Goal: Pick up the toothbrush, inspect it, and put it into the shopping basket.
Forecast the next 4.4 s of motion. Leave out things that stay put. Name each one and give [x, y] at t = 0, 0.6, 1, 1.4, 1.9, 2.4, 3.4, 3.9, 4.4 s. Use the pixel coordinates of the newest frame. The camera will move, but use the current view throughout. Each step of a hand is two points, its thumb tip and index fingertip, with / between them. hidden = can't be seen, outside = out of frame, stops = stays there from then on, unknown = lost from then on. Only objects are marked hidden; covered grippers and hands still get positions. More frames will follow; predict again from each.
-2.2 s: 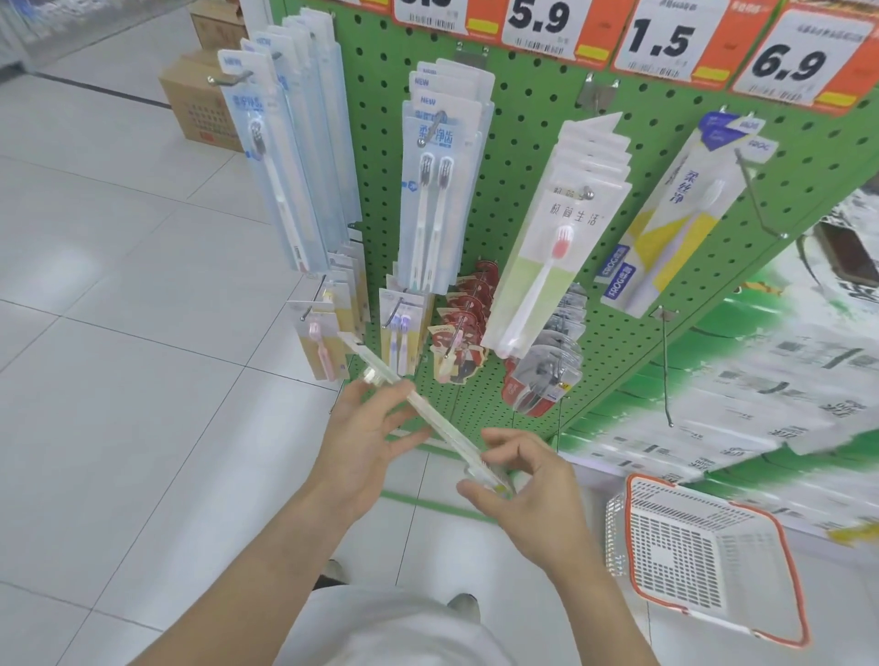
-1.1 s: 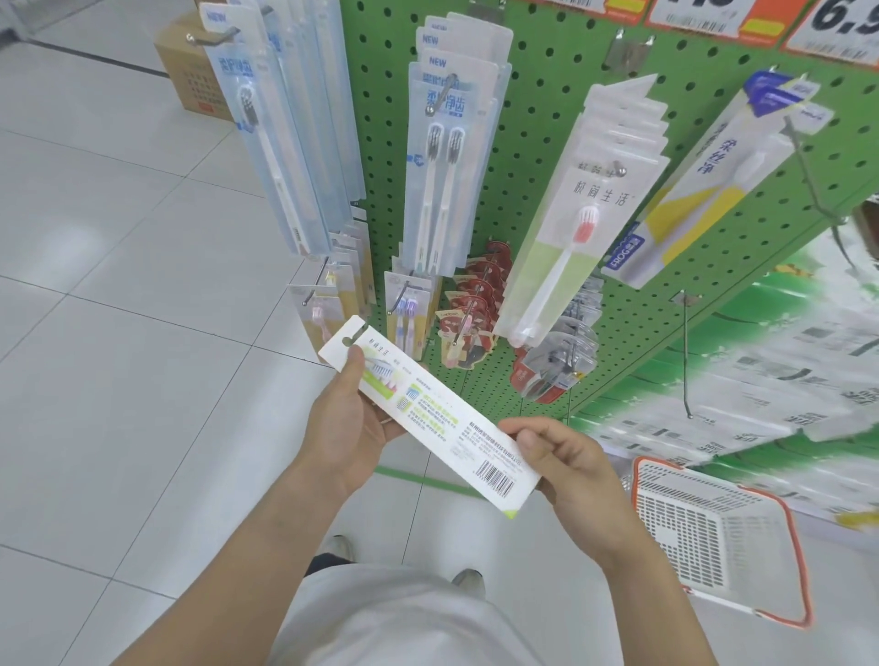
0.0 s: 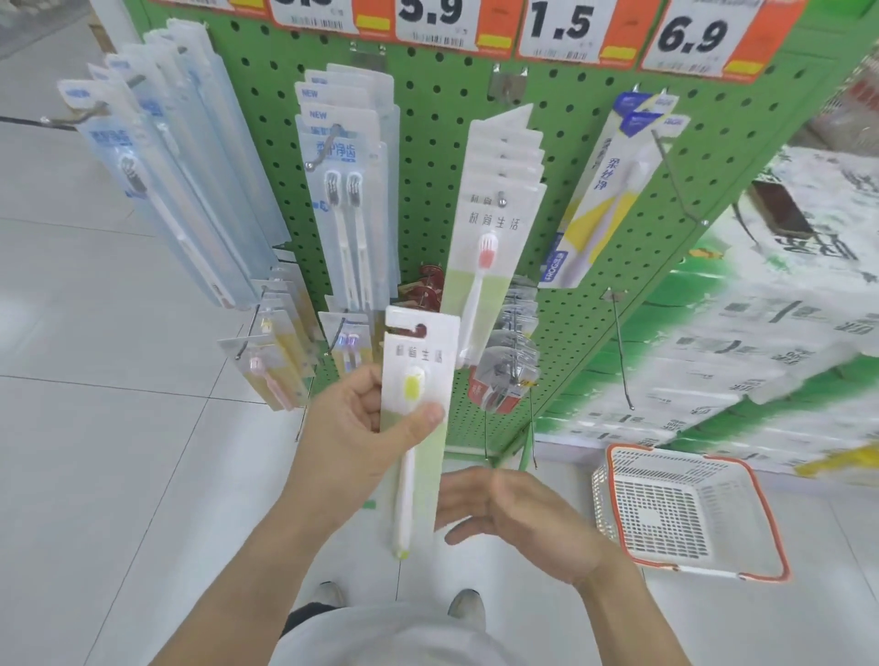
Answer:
yellow-bristled toothbrush in white and green pack: [413, 428] [580, 355] [579, 248] [553, 225] [544, 203] [544, 185] [533, 163] [527, 156] [508, 136]
left hand: [437, 412]/[427, 381] [460, 358]/[446, 308] [490, 182]/[492, 131] [530, 117]/[516, 62] [517, 126]/[548, 86] [508, 137]/[538, 110] [543, 263]/[477, 135] [538, 263]/[488, 142] [528, 274]/[492, 164]
right hand: [471, 464]/[426, 476] [576, 400]/[572, 388] [590, 274]/[617, 224] [574, 241]/[582, 209] [561, 233]/[555, 225] [555, 221]/[545, 218] [554, 229]/[544, 222] [559, 229]/[548, 219] [515, 228]/[499, 215]

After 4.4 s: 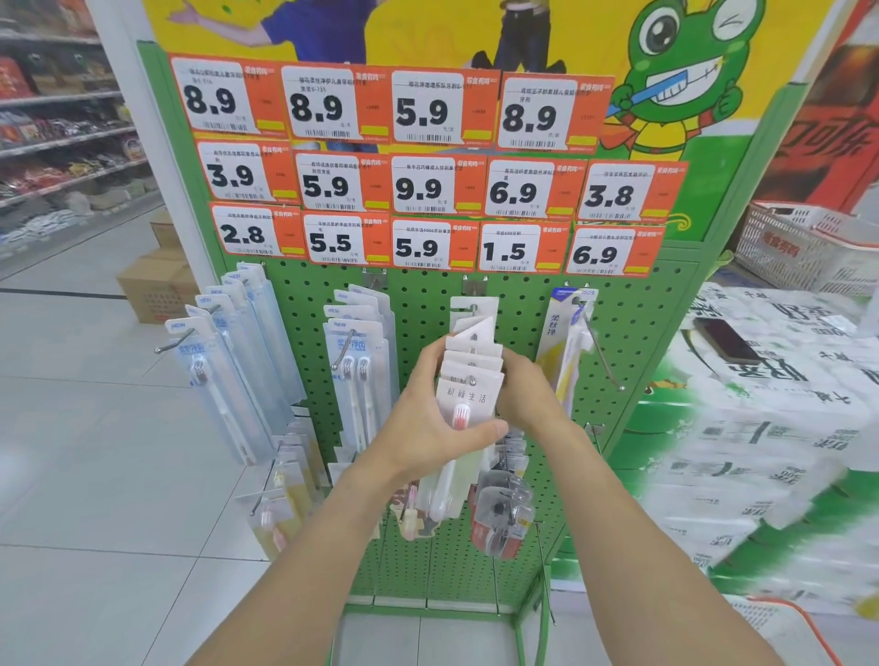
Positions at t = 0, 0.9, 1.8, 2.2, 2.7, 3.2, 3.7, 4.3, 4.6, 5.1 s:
yellow-bristled toothbrush in white and green pack: [478, 313] [478, 288] stops
toothbrush in white, yellow and blue FROG pack: [573, 357] [573, 357] [580, 368] [587, 427] [635, 490] [629, 513] [562, 603] [513, 610] [518, 604] [514, 594]
left hand: [500, 427]/[464, 344] [504, 375]/[473, 327] [478, 478]/[461, 454] [522, 505]/[503, 464] [589, 564]/[589, 559] [584, 594]/[585, 589] outside outside outside [481, 618]/[519, 654]
right hand: [492, 380]/[478, 370] [474, 358]/[478, 326] [573, 362]/[582, 369] [586, 419]/[582, 415] [639, 475]/[617, 457] [634, 498]/[614, 480] [559, 536]/[561, 500] [532, 517]/[515, 514] [540, 518]/[522, 516] [540, 524]/[531, 509]

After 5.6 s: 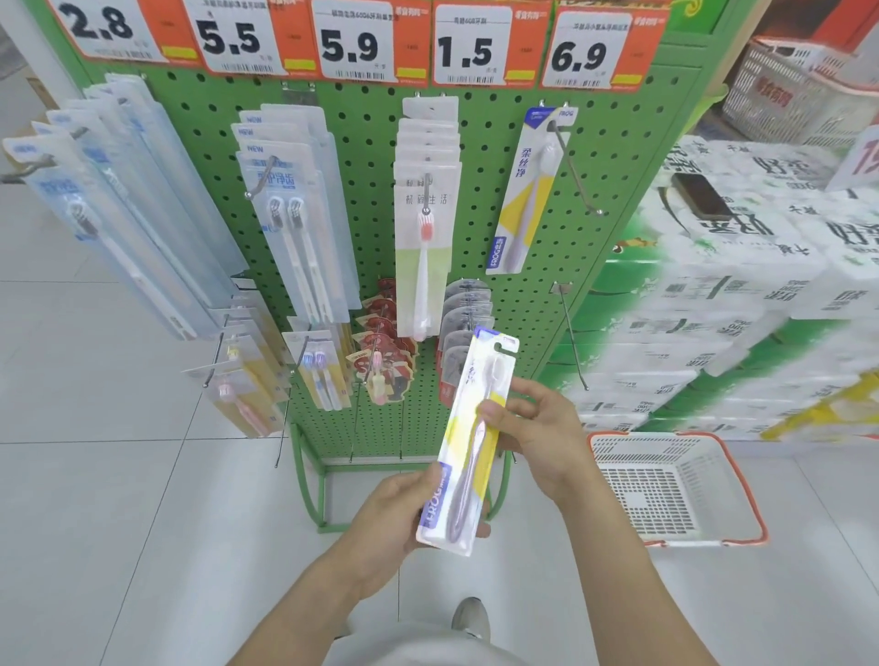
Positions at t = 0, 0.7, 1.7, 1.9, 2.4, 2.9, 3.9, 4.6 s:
toothbrush in white, yellow and blue FROG pack: [468, 441] [487, 450] [486, 447] [482, 449] [482, 415] [487, 392] [554, 330] [539, 297]
left hand: [437, 461]/[475, 488] [462, 493]/[446, 495] [455, 486]/[479, 473] [449, 483]/[469, 474] [469, 462]/[447, 405] [470, 402]/[500, 379] [547, 341]/[543, 341] [540, 321]/[525, 276]
right hand: [479, 410]/[490, 387] [496, 387]/[497, 375] [484, 414]/[494, 375] [481, 423]/[489, 378] [512, 382]/[516, 385] [510, 381]/[519, 347] [564, 297]/[582, 267] [544, 267]/[561, 247]

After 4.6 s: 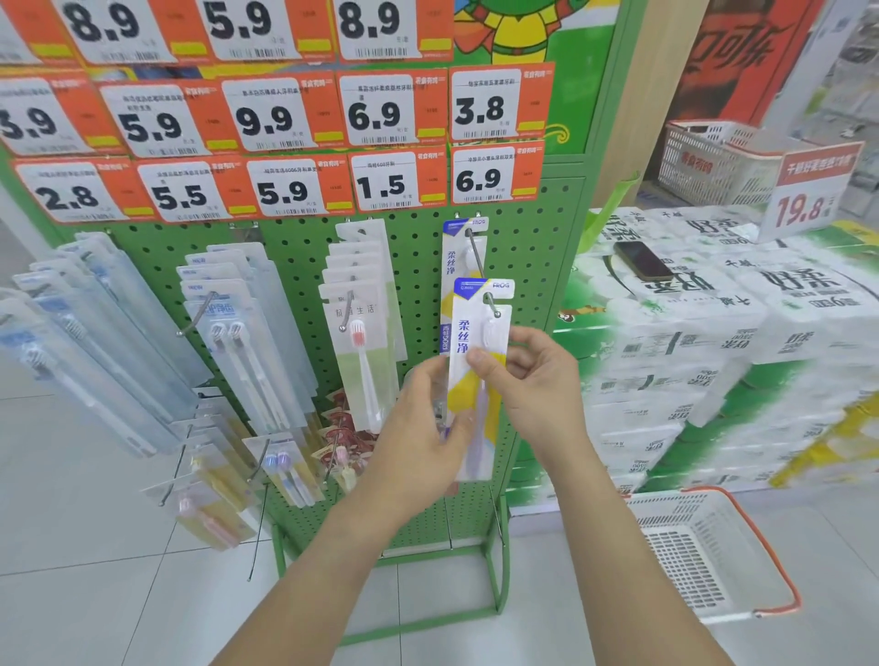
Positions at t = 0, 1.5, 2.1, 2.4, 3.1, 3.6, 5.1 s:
toothbrush in white, yellow and blue FROG pack: [477, 380] [472, 282] [474, 294] [470, 305] stops
toothbrush in white, yellow and blue FROG pack: [461, 258] [458, 228] [446, 244] [435, 289] [441, 318] [459, 414] [392, 560]
left hand: [474, 407]/[458, 364] [464, 302]/[468, 233] [443, 308]/[444, 246] [426, 290]/[426, 259] [436, 313]/[449, 339] [433, 384]/[442, 384] [344, 519]/[353, 505]
right hand: [471, 356]/[486, 335] [496, 220]/[485, 202] [475, 217]/[465, 216] [468, 223]/[456, 223] [547, 247]/[535, 237] [533, 405]/[523, 395] [443, 614]/[428, 575]

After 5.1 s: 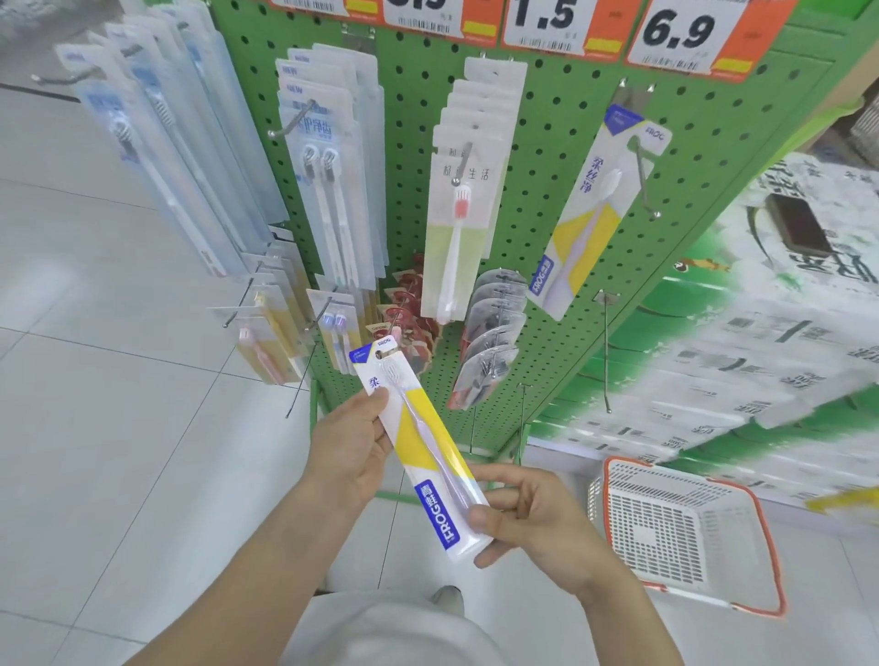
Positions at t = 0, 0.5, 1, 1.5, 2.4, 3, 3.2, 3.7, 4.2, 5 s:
toothbrush in white, yellow and blue FROG pack: [423, 448] [420, 428] [437, 404] [422, 420] [432, 443] [438, 474] [466, 491] [478, 523] [437, 582] [603, 584]
left hand: [387, 396]/[398, 386] [385, 387]/[397, 377] [418, 399]/[405, 372] [401, 397]/[404, 370] [415, 398]/[427, 385] [416, 395]/[434, 407] [450, 414]/[455, 425] [443, 444]/[445, 460] [420, 557]/[424, 546] [573, 572]/[584, 571]
right hand: [465, 512]/[456, 473] [469, 461]/[452, 488] [439, 479]/[471, 479] [439, 479]/[454, 467] [442, 426]/[447, 376] [444, 458]/[454, 408] [473, 469]/[485, 420] [497, 586]/[491, 563] outside/[457, 643] outside/[619, 624]

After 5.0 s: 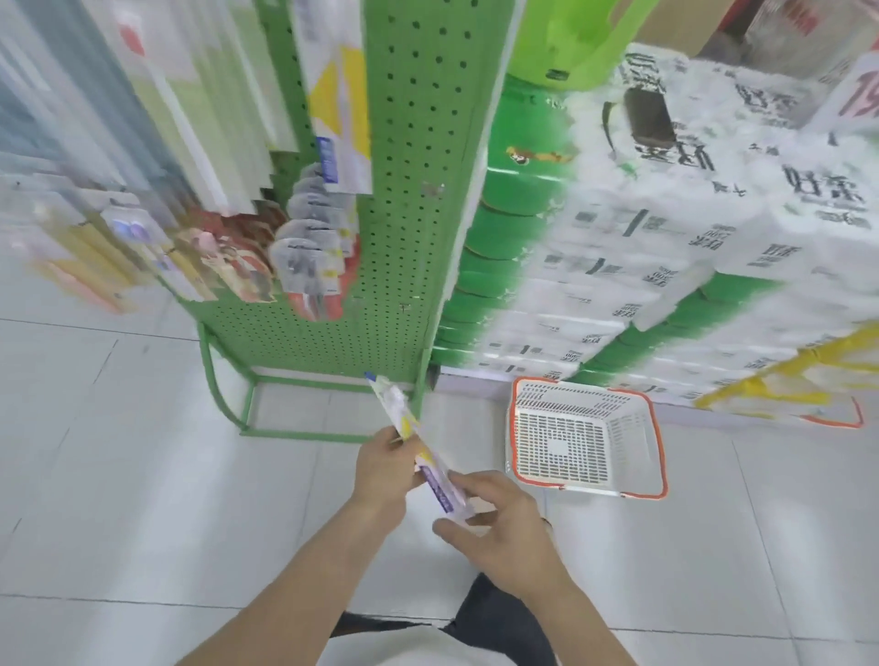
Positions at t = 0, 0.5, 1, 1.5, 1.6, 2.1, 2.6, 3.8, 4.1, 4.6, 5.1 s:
toothbrush in white, yellow and blue FROG pack: [419, 449] [616, 395] [566, 425] [529, 436] [534, 437] [534, 437] [534, 437] hidden hidden hidden hidden
pink toothbrush in white and yellow pack: [69, 275] [69, 275] [69, 275] [69, 275] [69, 275] [69, 275] [69, 275] [69, 275] [69, 275] [83, 261] [65, 288]
left hand: [415, 451]/[425, 449] [600, 417]/[607, 409] [550, 427]/[550, 430] [534, 424]/[537, 427] [531, 425]/[534, 428] [544, 459]/[543, 467] [509, 523]/[506, 527] [127, 316]/[122, 322] [69, 283]/[29, 265] [29, 243]/[41, 244] outside
right hand: [438, 522]/[438, 483] [624, 426]/[622, 421] [567, 445]/[569, 442] [536, 456]/[537, 456] [544, 455]/[545, 455] [602, 453]/[599, 458] [570, 503]/[563, 502] [197, 318]/[193, 313] [122, 310]/[115, 303] [48, 274]/[89, 237] [44, 287]/[70, 270]

